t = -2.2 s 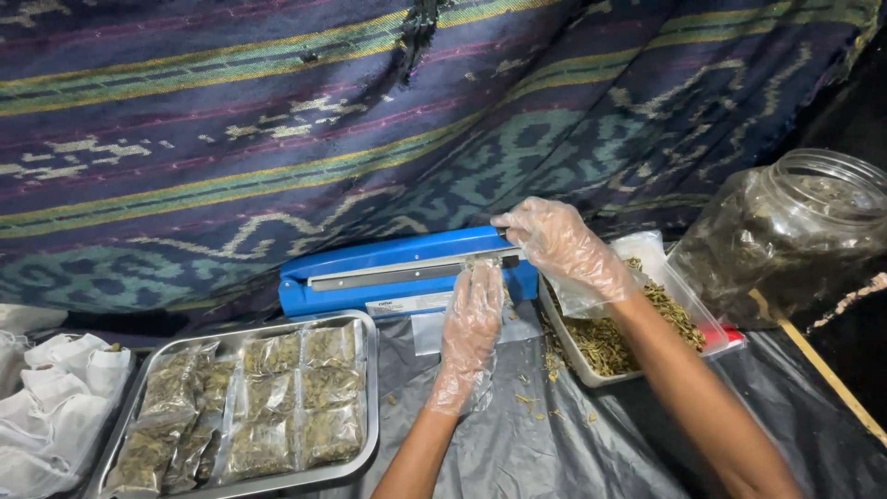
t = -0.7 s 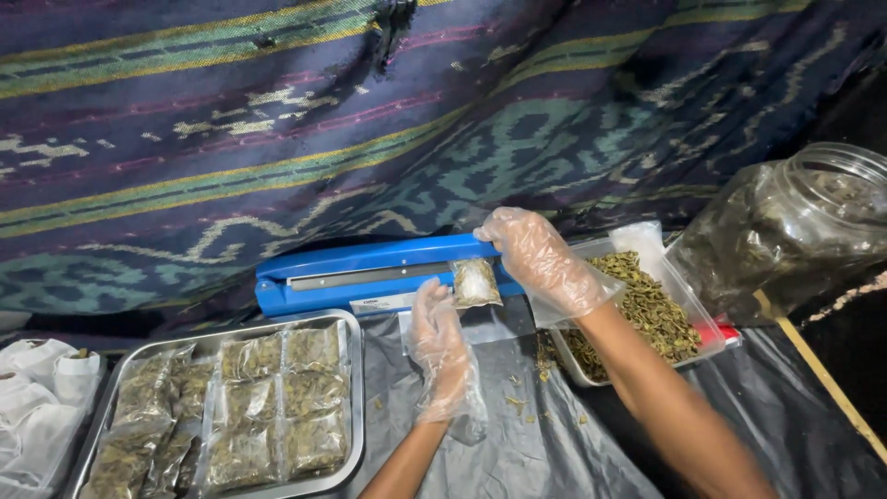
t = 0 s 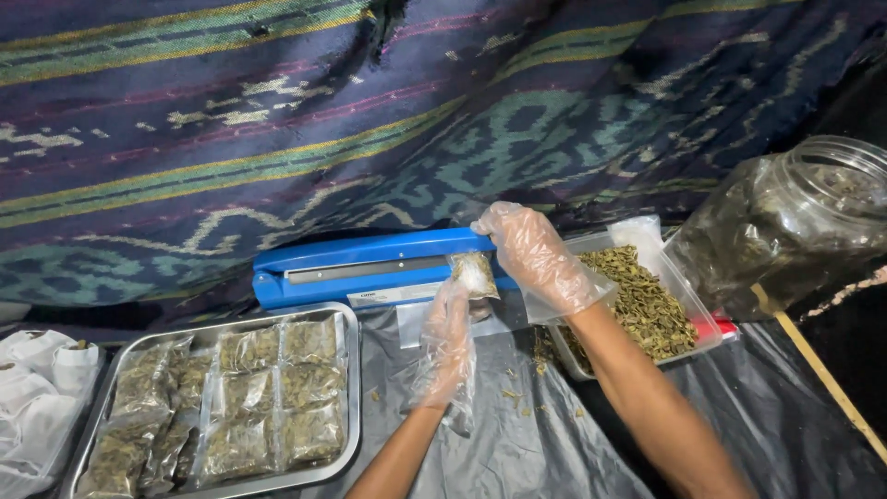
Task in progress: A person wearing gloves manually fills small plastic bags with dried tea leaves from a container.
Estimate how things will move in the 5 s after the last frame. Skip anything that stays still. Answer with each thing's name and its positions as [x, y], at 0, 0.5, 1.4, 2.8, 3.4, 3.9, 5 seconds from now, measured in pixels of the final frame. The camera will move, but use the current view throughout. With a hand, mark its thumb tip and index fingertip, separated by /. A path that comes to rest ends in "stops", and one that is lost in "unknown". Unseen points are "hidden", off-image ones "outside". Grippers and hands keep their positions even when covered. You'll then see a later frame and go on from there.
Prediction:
left hand: [462, 287]/[459, 276] [480, 270]/[481, 276] [483, 275]/[488, 283] [477, 282]/[493, 279] [481, 275]/[494, 283] [483, 277]/[497, 283] [485, 274]/[488, 284]

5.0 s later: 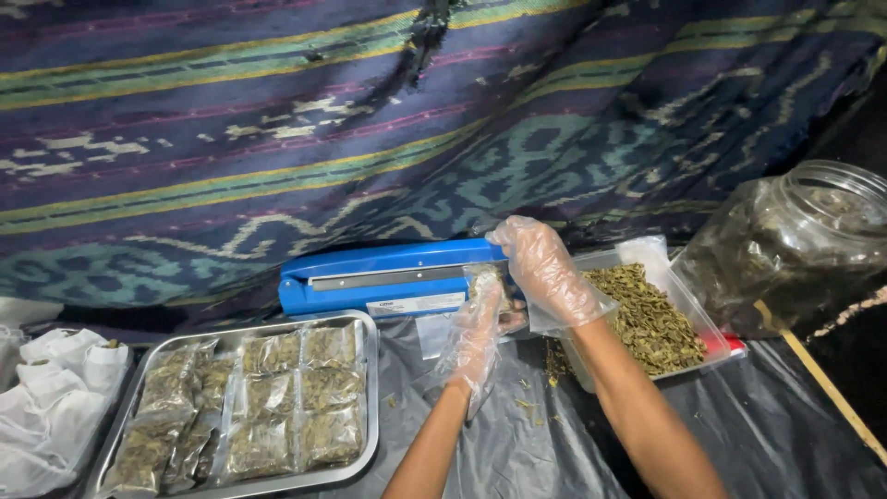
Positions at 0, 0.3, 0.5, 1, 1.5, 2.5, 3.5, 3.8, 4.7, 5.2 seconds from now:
blue heat sealer arm: [402, 256] [403, 257] [402, 254] [399, 241] [397, 234] [415, 210] stops
small clear plastic bag of tea leaves: [484, 279] [484, 279] [482, 277] [483, 272] [486, 269] [498, 277] [518, 284] [522, 273] [520, 278] [519, 285]
left hand: [500, 284]/[501, 295] [498, 280]/[496, 290] [498, 278]/[503, 291] [495, 284]/[510, 291] [507, 284]/[515, 291] [518, 288]/[525, 291] [549, 313]/[541, 305] [555, 327]/[543, 303] [546, 312]/[527, 298] [550, 317]/[526, 305]
right hand: [499, 242]/[491, 249] [497, 242]/[486, 242] [498, 242]/[485, 244] [498, 217]/[483, 212] [501, 220]/[472, 203] [542, 236]/[535, 226] [533, 236]/[517, 224] [536, 230]/[525, 207] [529, 230]/[526, 242] [524, 244]/[525, 253]

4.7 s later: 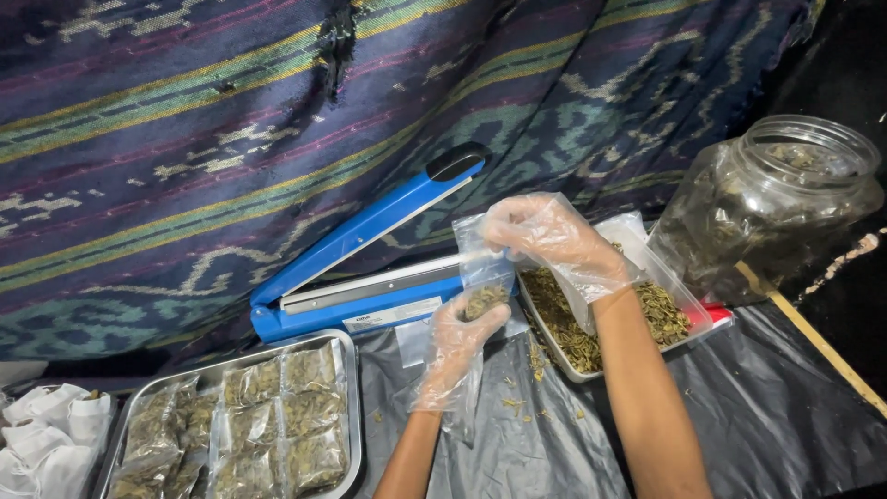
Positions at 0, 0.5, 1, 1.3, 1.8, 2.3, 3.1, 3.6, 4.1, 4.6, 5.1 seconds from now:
small clear plastic bag of tea leaves: [485, 277] [487, 285] [489, 288] [489, 286] [490, 289] [492, 289] stops
left hand: [519, 308]/[502, 295] [523, 313]/[501, 302] [517, 322]/[493, 294] [520, 320]/[493, 291] [520, 319]/[492, 290] [520, 320]/[497, 289] [519, 325]/[496, 293] [518, 329]/[496, 294] [518, 327]/[496, 293] [512, 310]/[494, 290] [505, 300]/[499, 297]
right hand: [481, 229]/[482, 241] [480, 243]/[484, 252] [478, 252]/[483, 255] [485, 242]/[478, 232] [491, 245]/[483, 242] [498, 251]/[494, 251] [503, 257]/[483, 247] [500, 256]/[490, 252] [493, 255]/[482, 242] [489, 248]/[485, 244] [486, 248]/[482, 244]

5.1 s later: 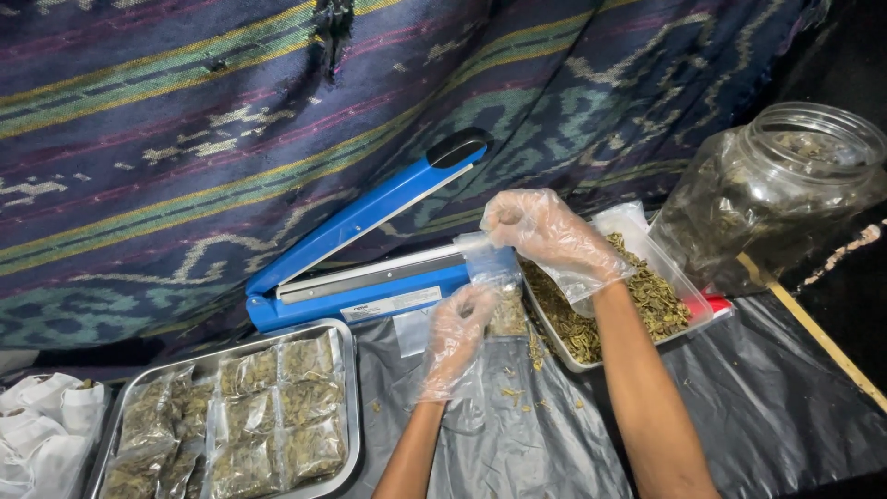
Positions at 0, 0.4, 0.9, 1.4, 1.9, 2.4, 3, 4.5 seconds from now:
left hand: [506, 289]/[499, 287] [519, 303]/[501, 286] [521, 301]/[506, 289] [513, 308]/[501, 301] [494, 302]/[496, 320] [501, 305]/[498, 285] [513, 313]/[503, 291] [518, 327]/[508, 322]

